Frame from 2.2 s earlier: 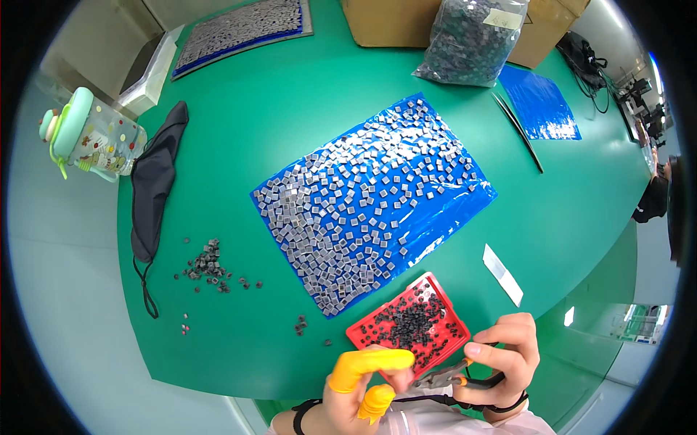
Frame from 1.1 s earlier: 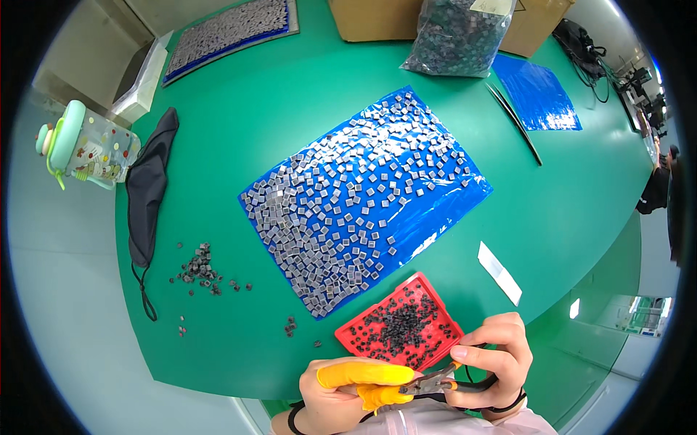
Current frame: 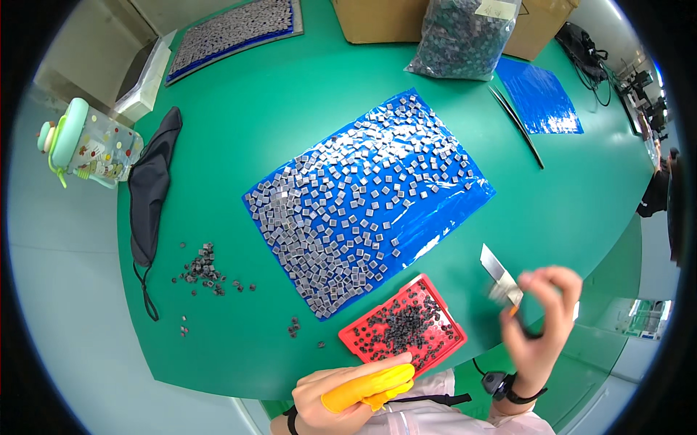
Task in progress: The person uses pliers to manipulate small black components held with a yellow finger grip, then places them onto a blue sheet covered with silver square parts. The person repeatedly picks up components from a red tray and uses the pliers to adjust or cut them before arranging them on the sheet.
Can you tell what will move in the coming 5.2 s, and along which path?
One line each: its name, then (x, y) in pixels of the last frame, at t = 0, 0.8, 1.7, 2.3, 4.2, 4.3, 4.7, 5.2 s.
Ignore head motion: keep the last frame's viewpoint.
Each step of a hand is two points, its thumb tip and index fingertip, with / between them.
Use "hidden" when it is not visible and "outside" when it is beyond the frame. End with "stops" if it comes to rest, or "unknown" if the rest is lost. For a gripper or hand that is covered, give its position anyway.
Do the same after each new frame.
black and orange pliers: (512, 298) (545, 237) stops
left hand: (395, 380)/(394, 363) (385, 392)/(390, 383) (353, 401)/(354, 389) (304, 355)/(303, 338) (304, 359)/(302, 338) (304, 358)/(297, 337) (305, 347)/(294, 334) (310, 348)/(296, 335)
right hand: (505, 315)/(524, 280) (411, 406)/(396, 400) (389, 419)/(379, 424) (404, 293)/(394, 283) (409, 288)/(396, 278) (409, 289)/(396, 279) (415, 286)/(402, 275) (412, 284)/(401, 272)

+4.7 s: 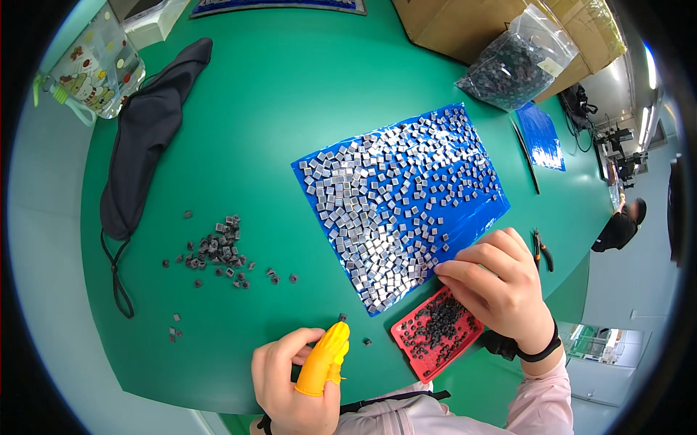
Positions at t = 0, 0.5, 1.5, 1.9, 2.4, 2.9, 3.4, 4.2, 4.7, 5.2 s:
right hand: (449, 281)/(447, 268) (448, 278)/(447, 265) (452, 271)/(449, 255) (451, 275)/(442, 254) (444, 273)/(434, 249) (444, 282)/(429, 253) (440, 279)/(423, 247) (437, 281)/(418, 247) (441, 273)/(417, 237) (439, 279)/(418, 243)

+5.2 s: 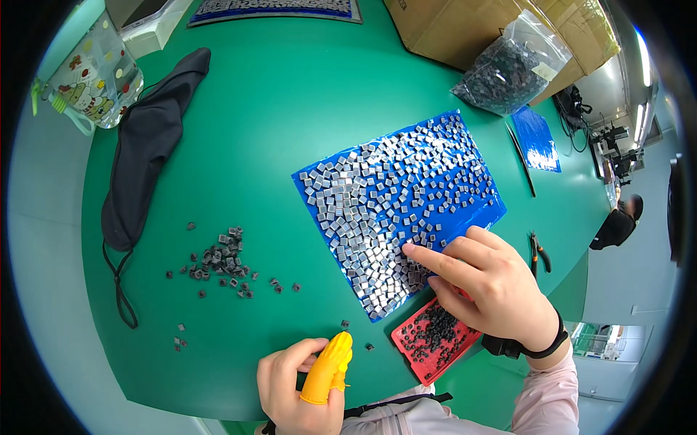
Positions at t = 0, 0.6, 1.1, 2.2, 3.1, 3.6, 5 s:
black and orange pliers: (537, 250) (537, 250) (537, 250) (537, 250) (537, 250) (537, 250) (558, 287)
left hand: (344, 356)/(340, 341) (345, 355)/(339, 342) (346, 356)/(340, 342) (347, 355)/(334, 343) (330, 361)/(326, 345) (322, 351)/(316, 340) (422, 385)/(408, 380)
right hand: (438, 284)/(416, 250) (438, 285)/(415, 252) (445, 291)/(418, 260) (447, 279)/(428, 248) (442, 283)/(423, 251) (504, 279)/(494, 247) (544, 301)/(552, 278)

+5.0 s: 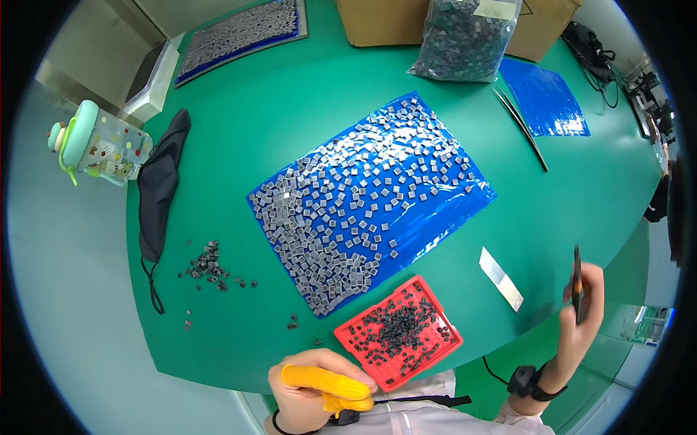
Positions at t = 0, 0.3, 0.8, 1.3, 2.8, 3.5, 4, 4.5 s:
black and orange pliers: (576, 287) (440, 383) (429, 384) (434, 387) (425, 392) (418, 401) (418, 394) (423, 393)
small dark square component: hidden (384, 392) (385, 394) hidden hidden (381, 415) (376, 401) (387, 401)
left hand: (364, 388)/(352, 380) (372, 387)/(349, 346) (369, 382)/(345, 345) (372, 394)/(364, 363) (367, 390)/(377, 378) (372, 410)/(370, 399) (361, 405)/(370, 378) (365, 405)/(365, 391)
right hand: (560, 305)/(572, 274) (434, 395)/(448, 361) (424, 394)/(435, 358) (425, 395)/(442, 363) (419, 399)/(438, 369) (416, 406)/(428, 377) (412, 402)/(431, 373) (420, 399)/(434, 367)

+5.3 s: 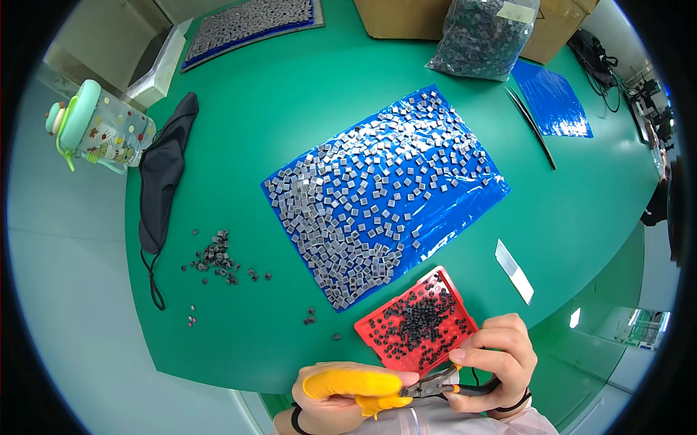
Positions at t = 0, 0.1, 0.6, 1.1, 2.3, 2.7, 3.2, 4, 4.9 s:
black and orange pliers: (446, 382) (445, 382) (466, 387) (460, 344) (558, 249) stops
flat metal blade: (514, 271) (514, 271) (514, 271) (514, 271) (505, 266) (523, 290) (456, 377) (456, 373) (459, 381)
small dark square component: (404, 393) (405, 392) (391, 388) (387, 394) (395, 388) (407, 395) (412, 395) (414, 391) (417, 401)
left hand: (383, 388)/(380, 371) (382, 384)/(380, 375) (371, 366)/(380, 372) (366, 367)/(372, 374) (380, 378)/(365, 351) (383, 388)/(368, 354) (396, 396)/(378, 362) (394, 394)/(378, 361) (380, 388)/(383, 370)
right hand: (435, 391)/(452, 356) (433, 392)/(449, 356) (452, 392)/(475, 355) (467, 358)/(472, 328) (517, 294)/(525, 272) (527, 307)/(528, 294) (455, 371)/(470, 366) (455, 368)/(471, 362) (459, 377)/(467, 379)

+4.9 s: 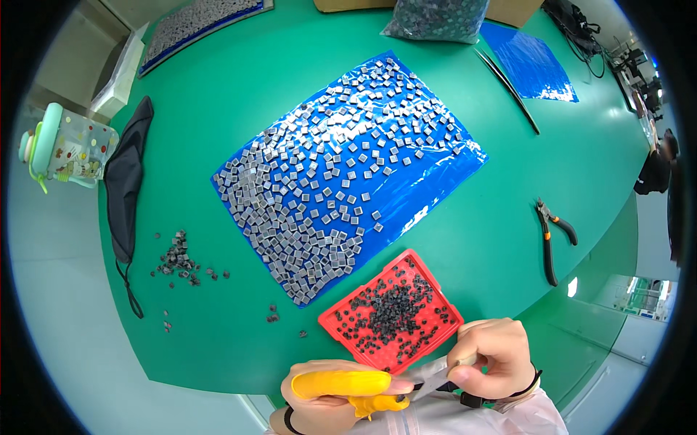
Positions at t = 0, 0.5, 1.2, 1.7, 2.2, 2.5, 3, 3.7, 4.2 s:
flat metal blade: (441, 378) (470, 395) (439, 425) (463, 379) (445, 382) (443, 380) (445, 378) (453, 367) (503, 253)
small dark square component: (400, 398) (399, 391) (410, 386) (397, 391) (403, 392) (404, 390) hidden hidden (399, 387)
left hand: (358, 386)/(360, 366) (384, 385)/(372, 369) (386, 388)/(379, 361) (379, 392)/(367, 367) (379, 388)/(374, 378) (380, 385)/(378, 376) (383, 382)/(380, 376) (386, 385)/(378, 377) (378, 386)/(363, 348)
right hand: (444, 372)/(455, 372) (427, 387)/(439, 371) (421, 393)/(423, 387) (467, 396)/(451, 348) (446, 396)/(437, 358) (446, 392)/(436, 354) (441, 390)/(439, 353) (444, 376)/(451, 340) (503, 268)/(514, 236)

